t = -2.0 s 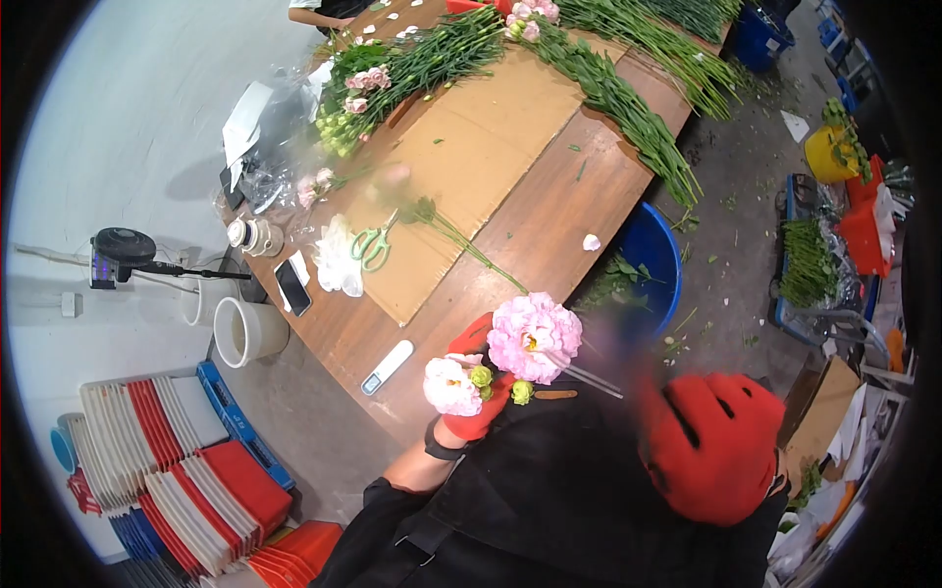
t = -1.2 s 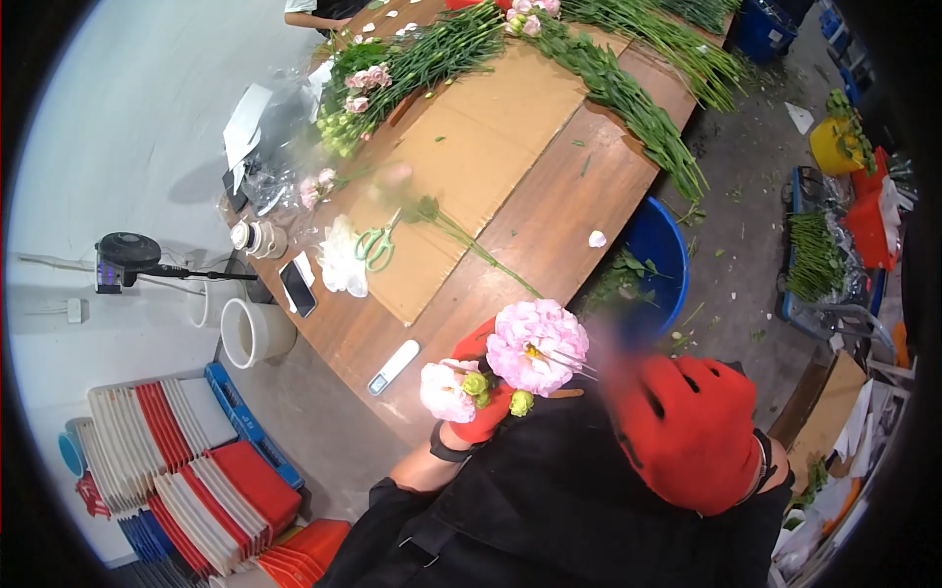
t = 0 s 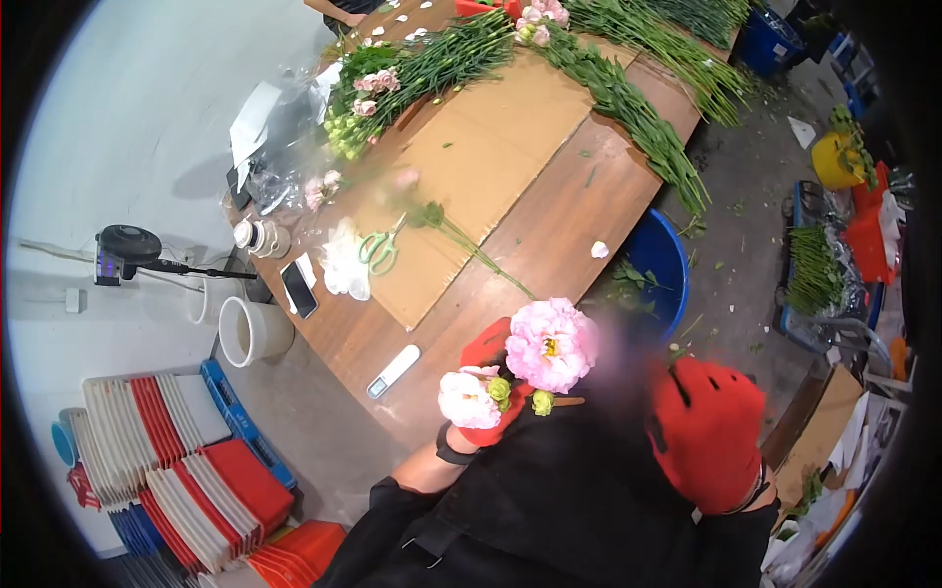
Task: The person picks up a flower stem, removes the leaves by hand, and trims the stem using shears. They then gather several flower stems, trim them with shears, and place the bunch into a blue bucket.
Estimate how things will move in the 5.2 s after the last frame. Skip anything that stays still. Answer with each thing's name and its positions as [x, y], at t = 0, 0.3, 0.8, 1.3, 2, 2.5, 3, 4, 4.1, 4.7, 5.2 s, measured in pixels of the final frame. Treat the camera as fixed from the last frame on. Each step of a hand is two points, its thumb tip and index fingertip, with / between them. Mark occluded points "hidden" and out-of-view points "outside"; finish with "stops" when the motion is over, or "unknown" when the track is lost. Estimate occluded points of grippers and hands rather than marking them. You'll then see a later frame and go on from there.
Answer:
flower stem with two pink blooms and green buds: [518, 373] [525, 373] [516, 373] [519, 378] [525, 370] [512, 377] [505, 380] [499, 381] [509, 380] stops
metal tweezers: [606, 378] [622, 388] [598, 374] [590, 372] [631, 386] [591, 387] [582, 387] [598, 347] [596, 354] [586, 395] [587, 385]
left hand: [532, 374]/[512, 327] [533, 372]/[514, 330] [534, 379]/[512, 330] [527, 375]/[509, 334] [538, 378]/[515, 331] [520, 382]/[501, 336] [496, 383]/[495, 335] [522, 387]/[496, 337] [528, 389]/[504, 338] [528, 391]/[502, 344] [525, 378]/[503, 338]
right hand: [666, 402]/[654, 359] [678, 440]/[666, 391] [650, 410]/[641, 381] [642, 407]/[632, 378] [681, 425]/[671, 387] [638, 408]/[634, 395] [630, 409]/[627, 397] [676, 402]/[670, 360] [670, 415]/[659, 374] [648, 421]/[630, 400] [644, 409]/[630, 391]

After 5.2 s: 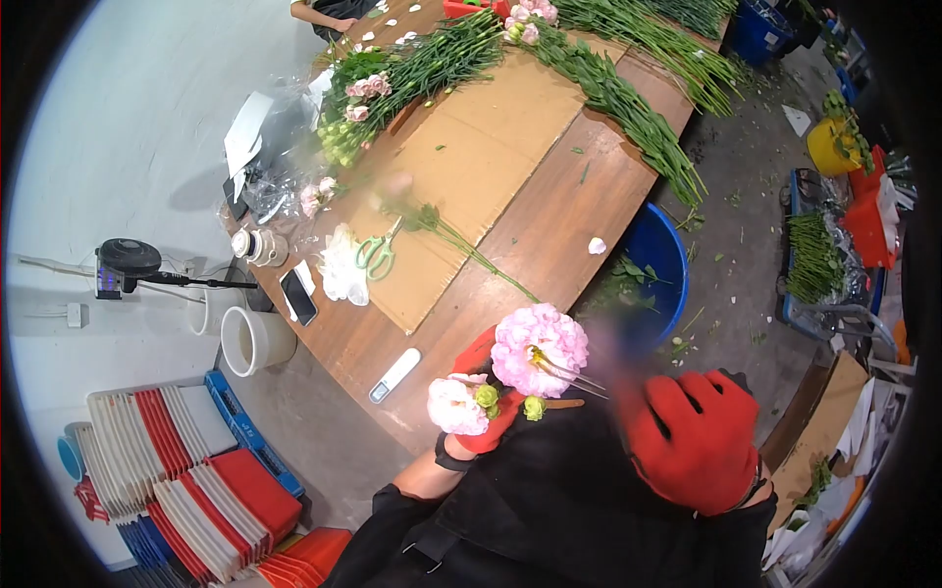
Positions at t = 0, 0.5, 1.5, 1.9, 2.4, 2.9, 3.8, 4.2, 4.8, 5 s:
flower stem with two pink blooms and green buds: [508, 378] [506, 377] [517, 381] [516, 379] [561, 352] [586, 357] [581, 363] [560, 324] [564, 329] [564, 331]
metal tweezers: [583, 382] [608, 354] [591, 376] [591, 377] [559, 323] [558, 300] [566, 311] [616, 385] [597, 392] [583, 398]
left hand: [522, 377]/[499, 337] [520, 377]/[497, 336] [531, 380]/[509, 337] [531, 376]/[510, 335] [572, 375]/[570, 325] [583, 357]/[577, 308] [558, 385]/[567, 337] [544, 361]/[536, 324] [546, 363]/[532, 331] [546, 360]/[530, 335]
right hand: [643, 405]/[627, 387] [665, 388]/[655, 361] [638, 398]/[628, 378] [632, 402]/[622, 377] [606, 388]/[621, 313] [600, 358]/[605, 336] [598, 365]/[600, 334] [673, 432]/[665, 378] [655, 423]/[639, 393] [638, 424]/[624, 401]

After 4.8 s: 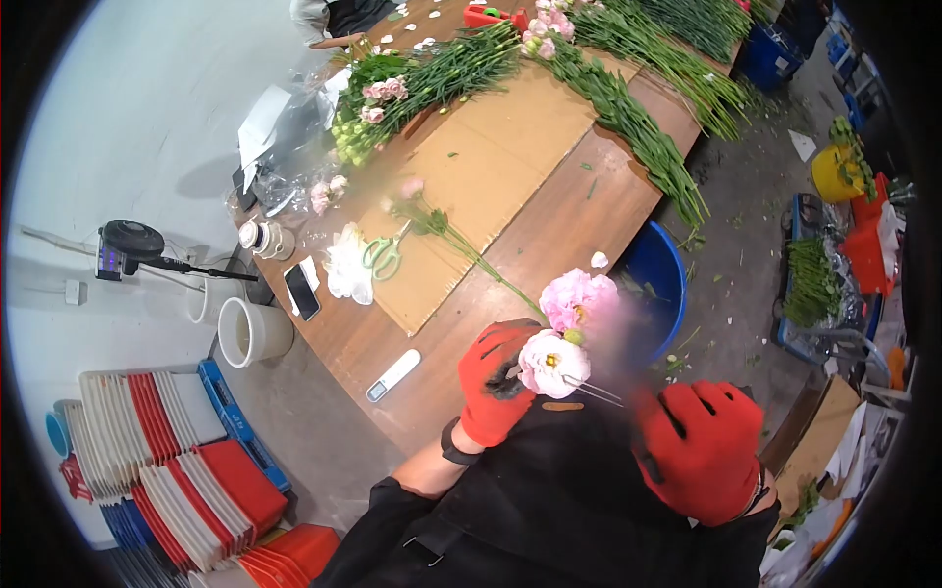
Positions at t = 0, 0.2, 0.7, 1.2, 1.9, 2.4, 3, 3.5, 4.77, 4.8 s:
flower stem with two pink blooms and green buds: [567, 337] [568, 339] [557, 340] [467, 327] [450, 258] [485, 265] stops
flower stem with pink and white blooms: hidden hidden hidden hidden hidden hidden [607, 113] [571, 177] [535, 254] [539, 254]
leafy bunch of pink flower stems: [621, 115] [621, 115] [621, 115] [621, 115] [621, 115] [621, 115] [609, 97] [591, 157] [645, 163] [645, 163]
left hand: [550, 366]/[539, 334] [550, 363]/[537, 339] [544, 364]/[531, 334] [392, 333]/[426, 293] [375, 263]/[377, 252] [485, 313]/[492, 305] [517, 316]/[521, 307] [540, 313]/[547, 301] [441, 184]/[473, 175] [444, 184]/[475, 175]
right hand: [651, 424]/[638, 394] [636, 424]/[624, 401] [641, 426]/[626, 391] [569, 362]/[560, 293] [557, 336]/[555, 314] [692, 232]/[707, 208] [659, 230]/[671, 213] [670, 285]/[676, 260] [691, 362]/[690, 329] [692, 359]/[692, 324]

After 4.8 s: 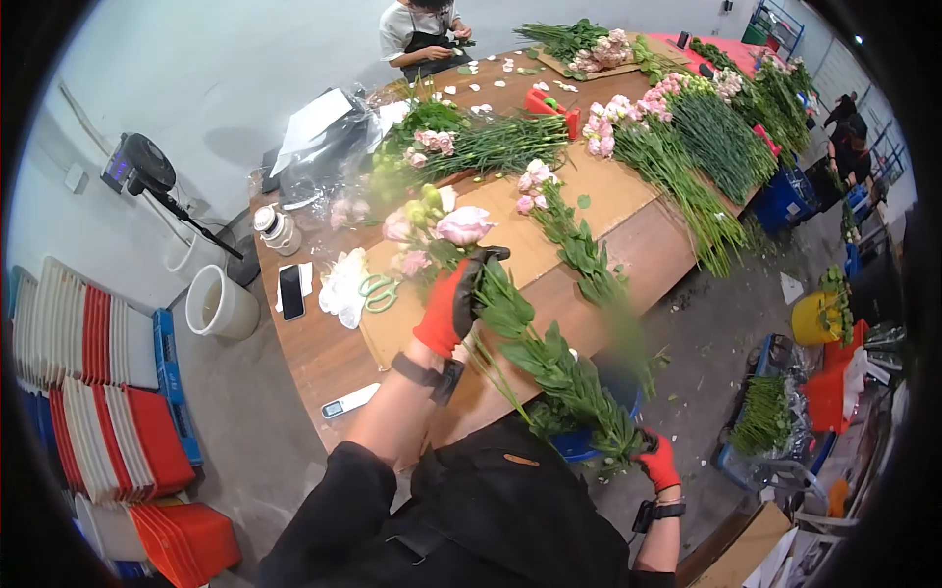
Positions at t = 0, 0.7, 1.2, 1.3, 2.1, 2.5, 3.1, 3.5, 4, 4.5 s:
flower stem with pink and white blooms: [527, 338] [552, 357] [575, 318] [581, 311] [496, 264] [480, 279] [492, 311] [505, 364] [453, 328] [478, 334]
left hand: [477, 259]/[502, 259] [565, 368]/[560, 343] [597, 337]/[603, 322] [596, 325]/[604, 313] [481, 198]/[479, 179] [472, 228]/[467, 212] [446, 259]/[449, 242] [443, 324]/[446, 300] [383, 288]/[388, 273] [391, 274]/[411, 282]
right hand: [631, 459]/[639, 430] [591, 383]/[595, 358] [558, 388]/[590, 344] [567, 383]/[598, 353] [580, 396]/[592, 378] [581, 389]/[592, 372] [607, 397]/[615, 380] [584, 393]/[591, 395] [606, 410]/[607, 401] [611, 384]/[608, 379]

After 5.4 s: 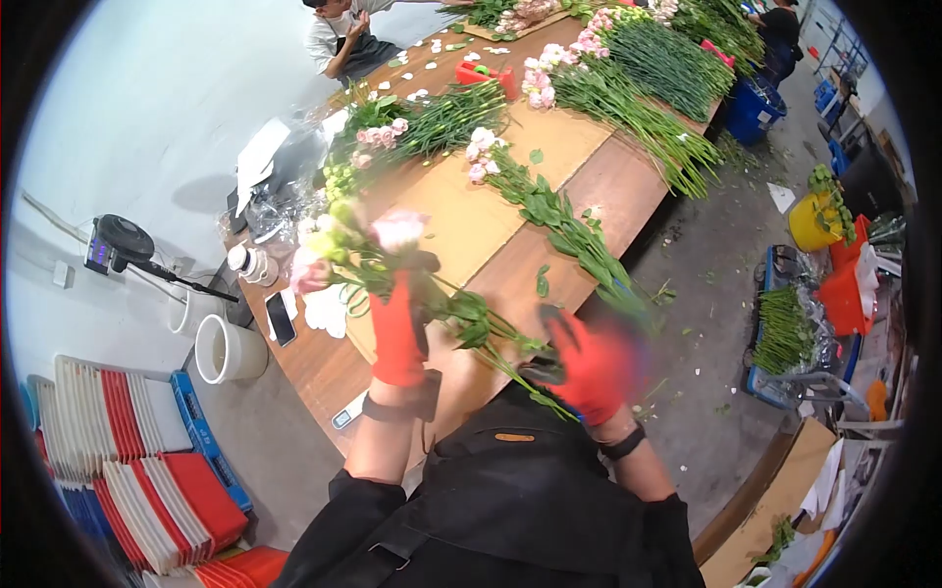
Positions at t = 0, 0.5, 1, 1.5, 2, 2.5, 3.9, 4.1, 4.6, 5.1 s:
metal tweezers: hidden hidden hidden hidden hidden hidden [547, 424] [538, 427] [529, 428] [526, 435]
flower stem with pink and white blooms: [419, 294] [424, 300] [515, 337] [510, 331] [489, 394] [486, 407] [476, 424] [478, 427] [474, 433] [473, 437]
left hand: [402, 260]/[411, 249] [410, 283]/[427, 270] [514, 348]/[521, 326] [522, 348]/[522, 318] [517, 418]/[503, 356] [477, 409]/[492, 369] [488, 398]/[486, 362] [487, 397]/[487, 363] [484, 406]/[482, 369] [477, 404]/[477, 374]
right hand: [536, 366]/[544, 320] [581, 344]/[585, 315] [574, 347]/[568, 344] [544, 381]/[546, 341] [539, 390]/[546, 362] [554, 403]/[561, 360] [592, 450]/[577, 425] [584, 453]/[569, 428] [578, 459]/[564, 436] [565, 458]/[556, 437]

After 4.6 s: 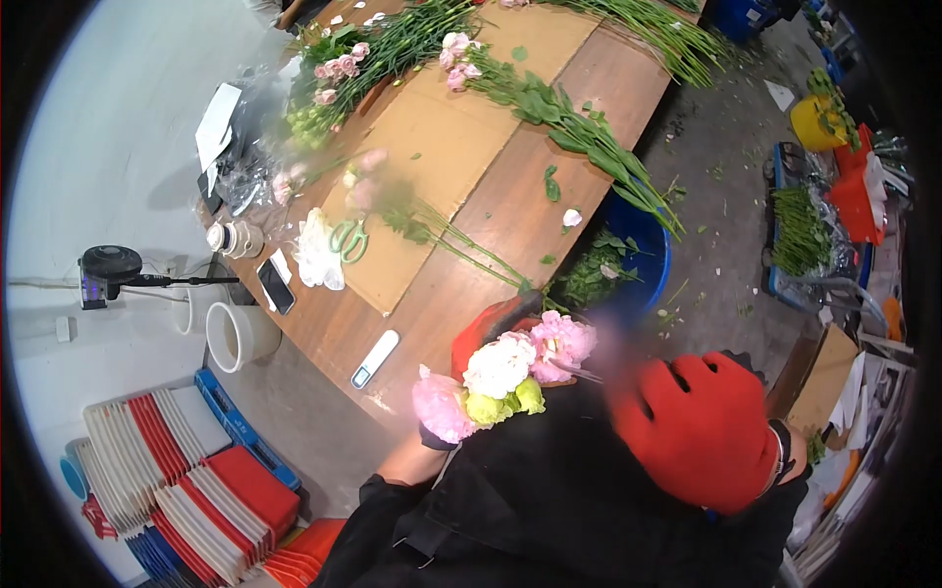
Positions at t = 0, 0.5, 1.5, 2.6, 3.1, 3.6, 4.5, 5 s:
metal tweezers: [583, 373] [579, 382] [583, 364] [624, 305] [575, 358] [572, 346] [568, 354] [580, 361]
flower stem with pink and white blooms: [508, 379] [507, 383] [497, 377] [484, 370] [496, 368] [489, 367] [471, 371] [474, 365]
left hand: [515, 345]/[504, 298] [505, 342]/[499, 304] [498, 361]/[476, 317] [489, 373]/[470, 333] [495, 363]/[481, 324] [510, 368]/[491, 318] [511, 378]/[490, 330] [515, 365]/[487, 307]
right hand: [650, 407]/[631, 380] [633, 406]/[619, 381] [632, 395]/[620, 365] [668, 363]/[657, 317] [632, 389]/[615, 364] [629, 381]/[612, 351] [615, 384]/[606, 365] [654, 375]/[644, 340]

